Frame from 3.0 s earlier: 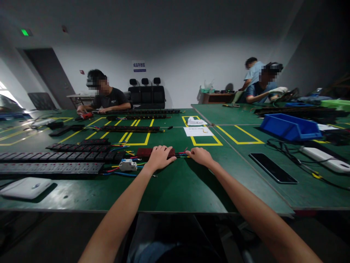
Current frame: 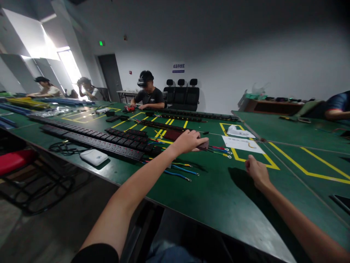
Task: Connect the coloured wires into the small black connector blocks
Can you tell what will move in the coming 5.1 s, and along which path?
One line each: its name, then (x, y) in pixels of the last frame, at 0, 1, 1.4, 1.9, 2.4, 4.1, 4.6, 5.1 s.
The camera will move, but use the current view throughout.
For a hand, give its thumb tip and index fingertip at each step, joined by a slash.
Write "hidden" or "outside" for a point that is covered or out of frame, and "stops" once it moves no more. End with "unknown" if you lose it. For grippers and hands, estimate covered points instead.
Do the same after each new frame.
short dark red socket module with coloured wires: (185, 138) (139, 124) (140, 130) (138, 132) stops
left hand: (200, 151)/(207, 140) (149, 131)/(154, 126) (148, 134)/(153, 129) (145, 135)/(151, 131) (143, 137)/(149, 133) unknown

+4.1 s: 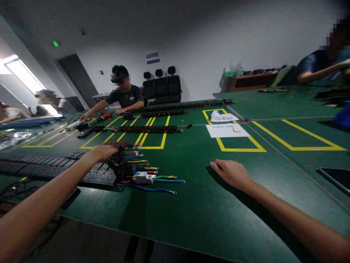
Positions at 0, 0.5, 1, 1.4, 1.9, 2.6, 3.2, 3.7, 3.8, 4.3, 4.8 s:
long black socket strip with coloured wires: hidden hidden (102, 155) (115, 155) (138, 159) (146, 165) stops
right hand: (211, 164)/(219, 172) (211, 164)/(218, 172) (210, 163)/(218, 171) (210, 162)/(216, 170) (210, 162)/(216, 169) (223, 153)/(217, 153) (213, 157)/(210, 157) (222, 155)/(222, 160) (224, 156)/(223, 160) (218, 166)/(221, 166) (214, 159)/(216, 156)

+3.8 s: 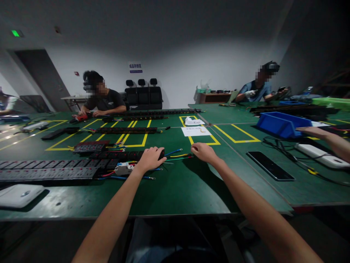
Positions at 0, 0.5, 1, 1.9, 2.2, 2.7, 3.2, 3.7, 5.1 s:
right hand: (193, 149)/(193, 153) (189, 157)/(191, 157) (185, 151)/(187, 149) (187, 154)/(190, 157) (190, 160)/(189, 156) (187, 152)/(196, 159) (186, 149)/(193, 157) (188, 151)/(193, 158) (187, 158)/(197, 163)

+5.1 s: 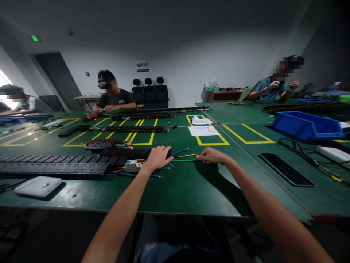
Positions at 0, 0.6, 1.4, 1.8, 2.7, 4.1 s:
right hand: (195, 158)/(205, 163) (196, 156)/(208, 163) (192, 150)/(193, 152) (192, 152)/(192, 152) (191, 153)/(195, 155) (185, 156)/(191, 158)

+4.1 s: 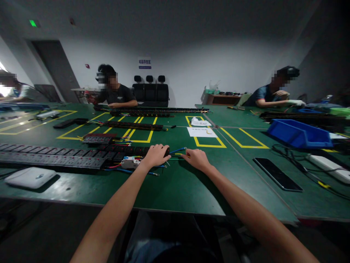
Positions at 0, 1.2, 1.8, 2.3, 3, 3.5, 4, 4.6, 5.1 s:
right hand: (182, 155)/(188, 158) (190, 153)/(194, 158) (190, 156)/(191, 156) stops

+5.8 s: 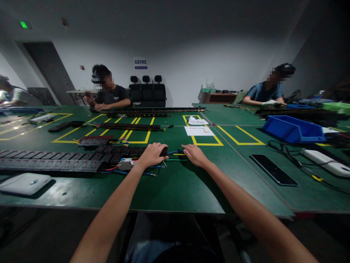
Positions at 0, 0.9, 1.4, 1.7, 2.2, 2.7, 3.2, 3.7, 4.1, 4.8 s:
right hand: (184, 150)/(181, 146) (183, 157)/(182, 151) (185, 155)/(183, 153) (185, 156)/(182, 154) (184, 152)/(183, 151) (190, 147)/(193, 152) (184, 153)/(187, 157) (183, 153)/(188, 157) stops

